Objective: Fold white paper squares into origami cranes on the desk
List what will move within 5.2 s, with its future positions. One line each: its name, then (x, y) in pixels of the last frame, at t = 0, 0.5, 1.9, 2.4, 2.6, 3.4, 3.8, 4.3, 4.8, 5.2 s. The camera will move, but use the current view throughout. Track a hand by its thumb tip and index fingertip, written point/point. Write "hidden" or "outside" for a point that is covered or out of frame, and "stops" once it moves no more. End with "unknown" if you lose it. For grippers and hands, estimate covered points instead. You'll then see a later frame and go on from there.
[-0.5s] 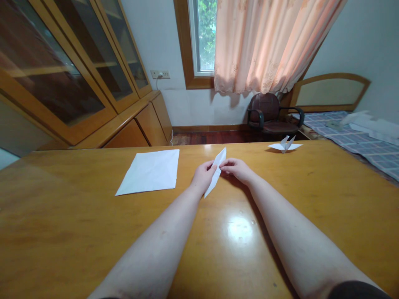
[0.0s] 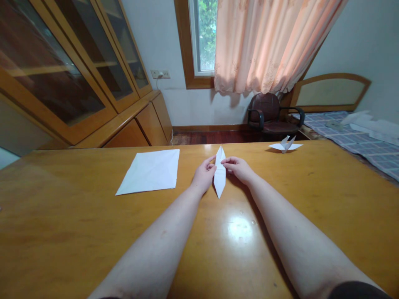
white origami paper crane: (220, 172) (223, 173) (220, 160) (219, 161) (219, 161) (220, 166) (222, 169) (221, 175) stops
left hand: (218, 167)/(216, 156) (221, 171)/(222, 165) (219, 167)/(215, 169) (219, 168)/(214, 161) (219, 168)/(215, 160) (219, 167)/(216, 168) (220, 168)/(217, 169) (220, 167)/(217, 171) (217, 164)/(215, 166) (212, 160)/(213, 165)
right hand: (222, 165)/(223, 163) (223, 165)/(223, 164) (220, 167)/(224, 171) (221, 167)/(226, 161) (221, 167)/(224, 161) (221, 167)/(223, 169) (220, 170)/(223, 173) (220, 178)/(223, 179) (220, 187)/(220, 183) (218, 181)/(219, 181)

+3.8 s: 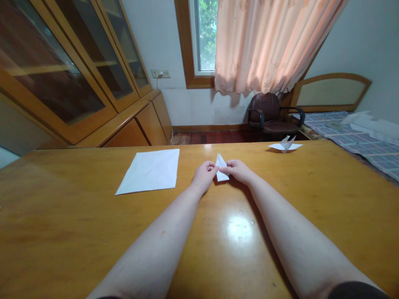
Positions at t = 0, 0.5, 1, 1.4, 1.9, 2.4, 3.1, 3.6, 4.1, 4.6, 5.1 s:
white origami paper crane: (221, 169) (221, 175) (219, 177) (218, 176) (220, 161) (219, 160) (217, 162) (215, 161) (218, 161) (218, 165) (220, 167)
left hand: (220, 167)/(217, 169) (220, 167)/(217, 171) (217, 164)/(215, 166) (212, 160)/(213, 164) (221, 167)/(219, 166) (219, 165)/(218, 164) (218, 169)/(217, 166) (216, 169)/(214, 166) (219, 166)/(215, 166) (216, 165)/(216, 157) (217, 168)/(216, 156)
right hand: (220, 170)/(223, 173) (219, 178)/(223, 179) (220, 187)/(220, 183) (218, 181)/(219, 181) (221, 162)/(222, 164) (219, 165)/(220, 163) (219, 167)/(224, 163) (217, 173)/(220, 166) (218, 169)/(219, 169) (220, 164)/(220, 170) (222, 163)/(218, 156)

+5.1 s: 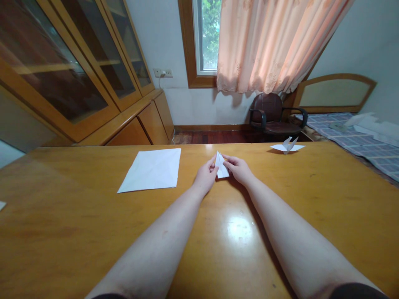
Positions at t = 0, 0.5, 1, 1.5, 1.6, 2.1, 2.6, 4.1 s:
white origami paper crane: (221, 167) (224, 172) (225, 178) (222, 179) (221, 179) (222, 163) (218, 160) (219, 165)
left hand: (218, 168)/(217, 156) (221, 171)/(222, 159) (222, 167)/(221, 164) (218, 165)/(217, 168) (216, 164)/(215, 168) (219, 165)/(215, 160) (216, 165)/(212, 161) (218, 167)/(212, 165)
right hand: (224, 163)/(220, 156) (224, 162)/(223, 159) (222, 165)/(222, 165) (220, 170)/(218, 166) (219, 171)/(218, 168) (222, 167)/(224, 167) (223, 167)/(220, 154) (224, 165)/(228, 160)

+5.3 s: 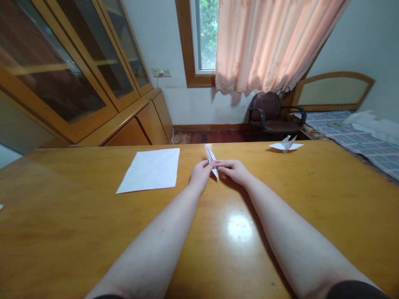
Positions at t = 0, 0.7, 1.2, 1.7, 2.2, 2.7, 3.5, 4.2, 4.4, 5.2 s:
white origami paper crane: (213, 164) (216, 163) (217, 164) (218, 164) (216, 162) (217, 164) (221, 167) (224, 174) stops
left hand: (215, 162)/(217, 164) (215, 165)/(208, 153) (216, 166)/(216, 164) (220, 167)/(220, 166) (217, 167)/(214, 159) (219, 167)/(216, 160) (219, 164)/(216, 159) (218, 162)/(219, 159) (219, 163)/(220, 159) (222, 168)/(220, 162)
right hand: (219, 169)/(213, 166) (221, 165)/(219, 156) (222, 165)/(220, 163) (220, 166)/(221, 163) (218, 170)/(219, 166) (219, 164)/(222, 168) (220, 165)/(222, 168) (220, 168)/(219, 171) (221, 167)/(220, 171) (221, 169)/(222, 174)

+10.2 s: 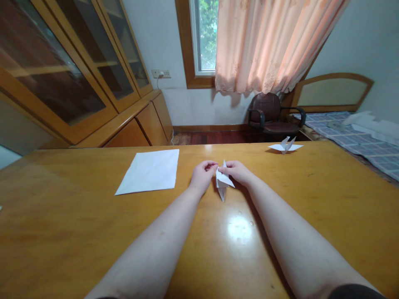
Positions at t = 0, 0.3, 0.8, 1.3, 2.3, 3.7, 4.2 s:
white origami paper crane: (223, 180) (222, 181) (223, 181) (222, 181) (223, 180) (226, 167) (227, 167)
right hand: (218, 171)/(220, 173) (218, 172)/(220, 174) (219, 168)/(221, 172) (219, 168)/(221, 173) (219, 170)/(221, 174) (229, 156)/(230, 162) (229, 155)/(230, 160)

